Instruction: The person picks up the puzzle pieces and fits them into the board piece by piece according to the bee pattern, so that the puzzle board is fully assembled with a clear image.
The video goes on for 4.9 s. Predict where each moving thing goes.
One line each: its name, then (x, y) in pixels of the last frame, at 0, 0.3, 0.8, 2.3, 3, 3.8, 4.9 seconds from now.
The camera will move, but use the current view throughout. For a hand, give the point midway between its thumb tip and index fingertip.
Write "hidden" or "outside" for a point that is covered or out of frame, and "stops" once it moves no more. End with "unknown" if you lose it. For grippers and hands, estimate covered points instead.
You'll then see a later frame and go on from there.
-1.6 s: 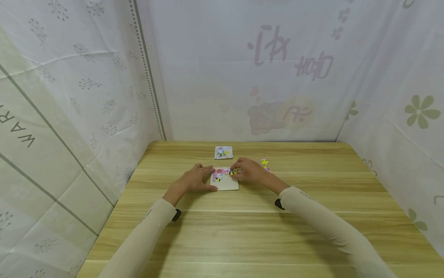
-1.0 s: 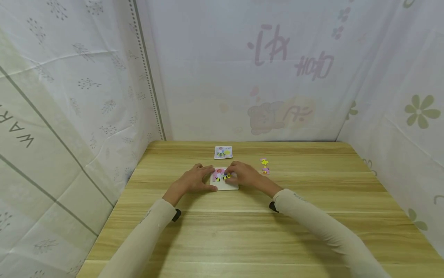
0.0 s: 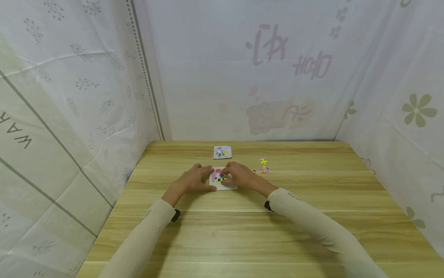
yellow bee-head puzzle piece: (264, 162) (264, 162) (264, 162) (264, 162) (260, 163) (253, 164) (235, 174)
right hand: (217, 181) (217, 181) (223, 176) (261, 160) (256, 161) (249, 164) (232, 175)

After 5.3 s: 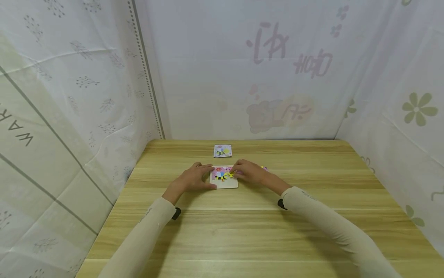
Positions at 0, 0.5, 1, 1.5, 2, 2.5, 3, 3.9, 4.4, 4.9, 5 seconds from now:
pink bee-tail puzzle piece: (244, 171) (244, 171) (244, 171) (244, 171) (242, 171) (241, 171) (233, 170) (218, 180) (216, 181) stops
right hand: (228, 176) (225, 178) (225, 179) (233, 171) (236, 173) (235, 172) (227, 173) (211, 183) stops

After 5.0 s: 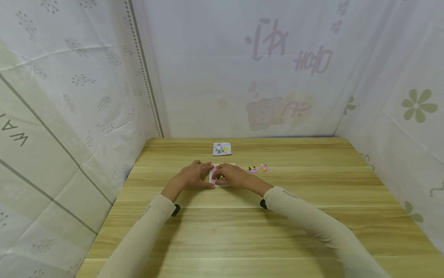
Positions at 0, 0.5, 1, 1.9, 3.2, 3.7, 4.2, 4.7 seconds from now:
right hand: (209, 183) (209, 181) (210, 182) (210, 181) (212, 183) (223, 177) (238, 170) (248, 169)

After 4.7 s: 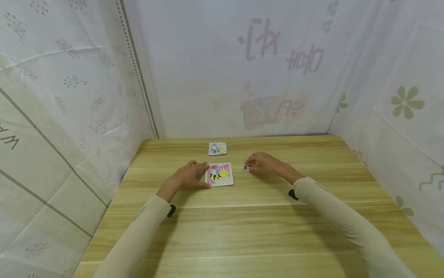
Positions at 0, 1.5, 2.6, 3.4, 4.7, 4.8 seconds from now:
pink puzzle piece with bee stripes: (247, 168) (230, 173) (220, 179) stops
right hand: (243, 168) (227, 175) (215, 181) (213, 182) (223, 176) (226, 174)

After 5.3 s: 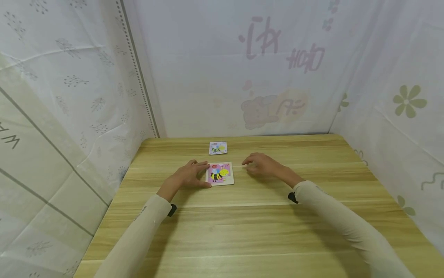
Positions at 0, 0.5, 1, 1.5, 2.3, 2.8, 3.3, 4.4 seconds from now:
pink puzzle piece with yellow spot: (260, 165) (260, 165) (259, 165) (256, 167) (246, 172) (238, 173) (231, 176) (226, 179)
right hand: (241, 168) (252, 165) (255, 167) (250, 170) (240, 174) (232, 175) (226, 177) (221, 181)

